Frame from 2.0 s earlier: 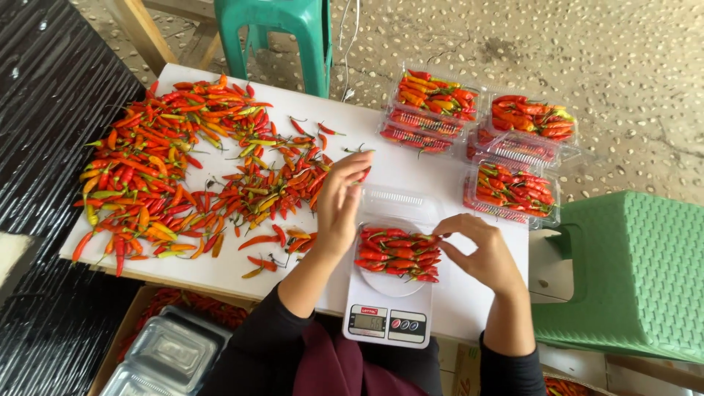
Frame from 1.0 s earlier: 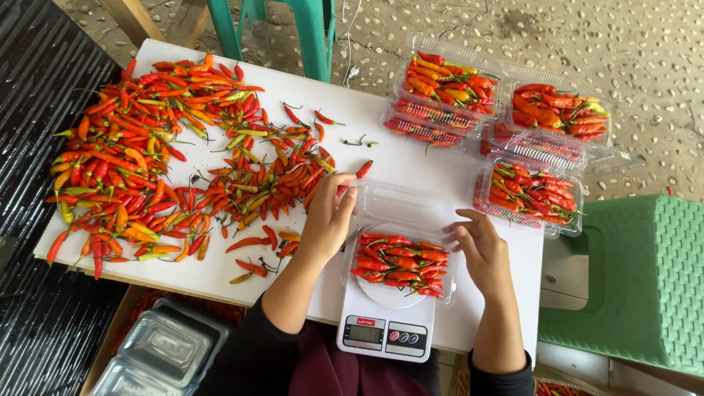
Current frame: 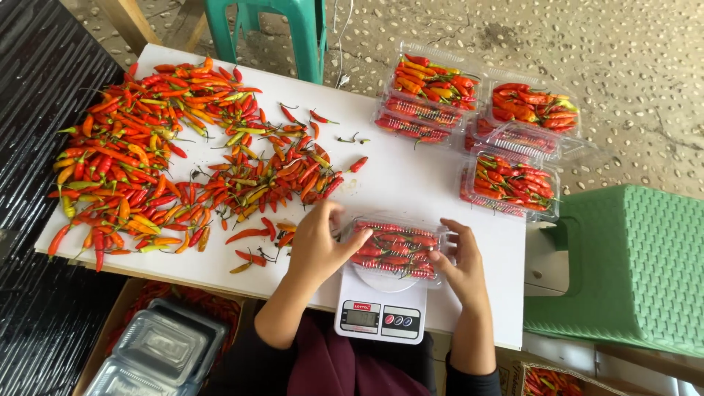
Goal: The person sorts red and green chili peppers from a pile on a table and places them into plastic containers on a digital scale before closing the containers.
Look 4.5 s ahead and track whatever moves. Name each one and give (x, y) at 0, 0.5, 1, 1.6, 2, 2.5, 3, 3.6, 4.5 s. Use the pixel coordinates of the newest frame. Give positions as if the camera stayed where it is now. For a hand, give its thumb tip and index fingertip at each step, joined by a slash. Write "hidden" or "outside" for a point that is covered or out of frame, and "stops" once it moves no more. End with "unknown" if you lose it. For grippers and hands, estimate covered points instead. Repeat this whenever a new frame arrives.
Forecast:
clear clamshell box of red chilies: (395, 251) (438, 266) (664, 214) (587, 169) (543, 170) (555, 176) (553, 176) (554, 176) (551, 183)
clear clamshell box of red-orange chilies: (514, 183) (514, 183) (524, 191) (528, 186) (521, 196) stops
left hand: (369, 234)/(343, 213) (402, 267)/(395, 255) (546, 171)/(557, 126) (502, 213)/(527, 188) (499, 189)/(496, 165) (498, 186)/(499, 146) (502, 194)/(500, 150) (510, 200)/(510, 151) (419, 236)/(414, 175)
right hand: (428, 252)/(444, 220) (471, 276)/(478, 261) outside/(702, 227) (629, 176)/(621, 184) (589, 176)/(583, 177) (583, 176)/(581, 175) (584, 178)/(573, 176) (585, 176)/(572, 174) (568, 295)/(575, 279)

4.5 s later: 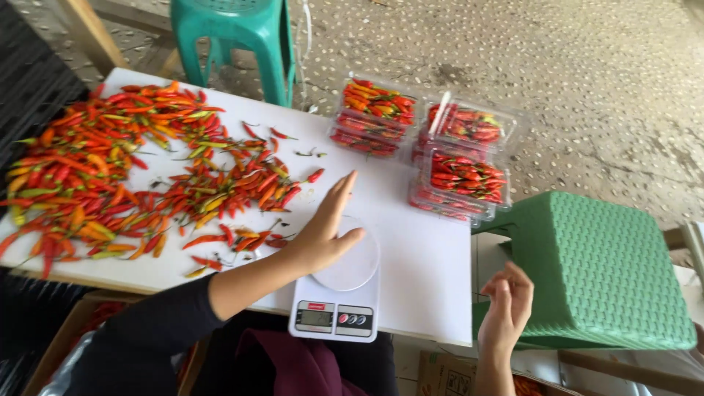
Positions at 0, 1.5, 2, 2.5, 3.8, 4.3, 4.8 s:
clear plastic clamshell container: hidden outside (71, 393) (69, 393) (68, 394) (73, 389) outside
left hand: (361, 231)/(354, 176) outside outside/(123, 390) (130, 377)/(130, 380) (135, 370)/(121, 369) (126, 368)/(125, 362) (98, 375)/(95, 380)
right hand: (500, 285)/(504, 268) (142, 381)/(134, 379) (129, 380)/(126, 380) (116, 375)/(113, 374) (129, 362)/(118, 344) (138, 359)/(123, 338) (122, 357)/(112, 345)

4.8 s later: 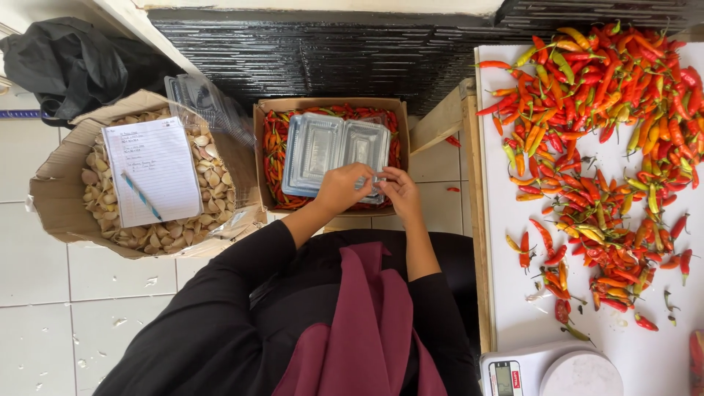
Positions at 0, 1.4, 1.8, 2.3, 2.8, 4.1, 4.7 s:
clear plastic clamshell container: (344, 152) outside outside outside outside outside (650, 393)
left hand: (371, 180)/(368, 181) (600, 379)/(630, 379) (619, 385)/(642, 386) (605, 384)/(618, 391) (585, 377)/(614, 360) (585, 376)/(590, 361) (583, 374)/(587, 362)
right hand: (379, 182)/(384, 167) outside outside outside (646, 277)/(660, 253) (573, 193)/(580, 181) (575, 189)/(573, 175)

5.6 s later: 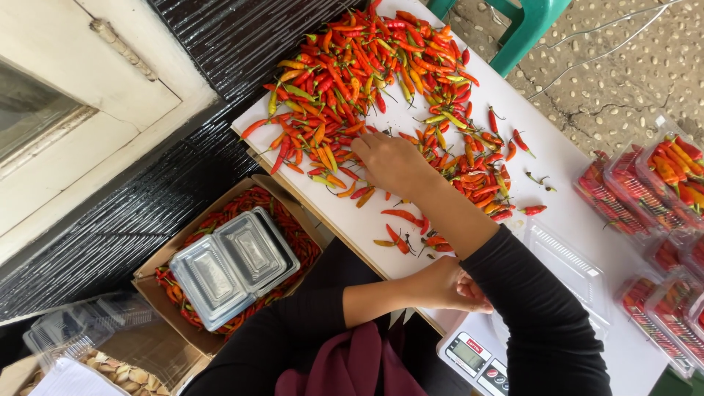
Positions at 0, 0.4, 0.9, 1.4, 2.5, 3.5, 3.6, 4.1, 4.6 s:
clear plastic clamshell container: (539, 288) (539, 287) (541, 288) (541, 290) (539, 291) (535, 296) (537, 298) (548, 315) (551, 309)
handful of red and orange chilies: (366, 160) (371, 154) (354, 157) (357, 157) (373, 171) (383, 170) (390, 167) (565, 287) (567, 313)
left hand: (483, 309)/(487, 297) (486, 310)/(490, 298) (487, 312)/(491, 293) (484, 312)/(487, 297) (486, 312)/(487, 296) (488, 310)/(489, 292) (490, 311)/(492, 289) (490, 313)/(512, 281) (494, 311)/(511, 270)
right hand: (370, 162)/(360, 152) (378, 163)/(368, 148) (357, 174)/(350, 157) (360, 167)/(354, 159) (387, 178)/(369, 163) (387, 179)/(382, 174) (389, 178)/(386, 172) (555, 291)/(561, 289) (566, 311)/(567, 302)

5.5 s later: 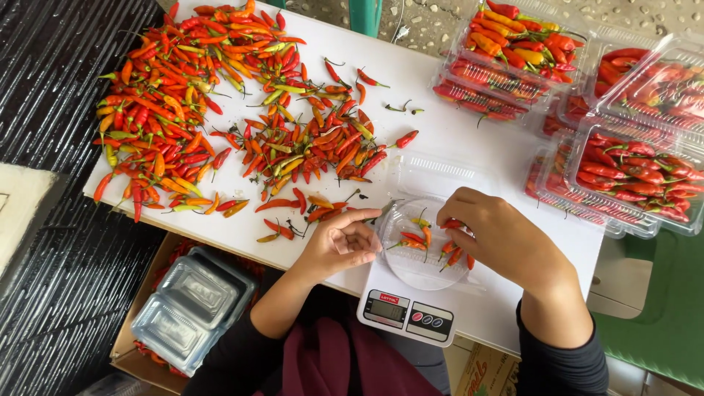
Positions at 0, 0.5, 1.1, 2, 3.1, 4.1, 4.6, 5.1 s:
handful of red and orange chilies: (438, 242) (427, 238) (408, 231) (408, 229) stops
right hand: (448, 233)/(447, 225) (446, 238)/(447, 234) (430, 233)/(421, 234) (428, 244)/(427, 235) (424, 233)/(418, 233) (417, 228)/(418, 225) (403, 256)/(393, 246) (422, 228)/(420, 226)

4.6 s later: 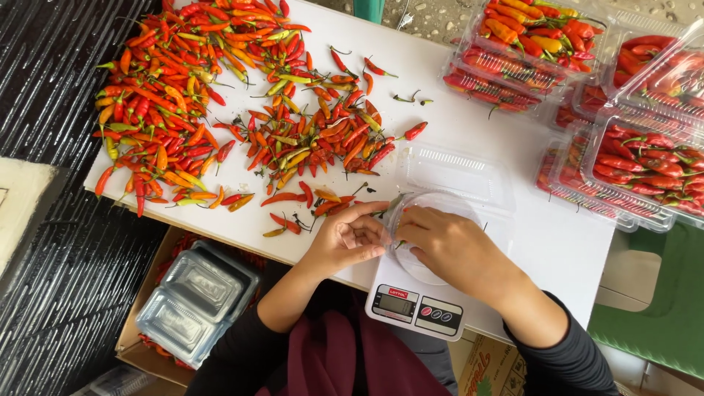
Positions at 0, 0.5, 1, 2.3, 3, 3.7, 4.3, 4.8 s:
right hand: (415, 251)/(405, 241) (435, 222)/(433, 220) (414, 236)/(414, 235) (416, 230)/(419, 230) (480, 263)/(450, 240) (478, 243)/(470, 247) (427, 232)/(426, 235) (434, 236)/(435, 239)

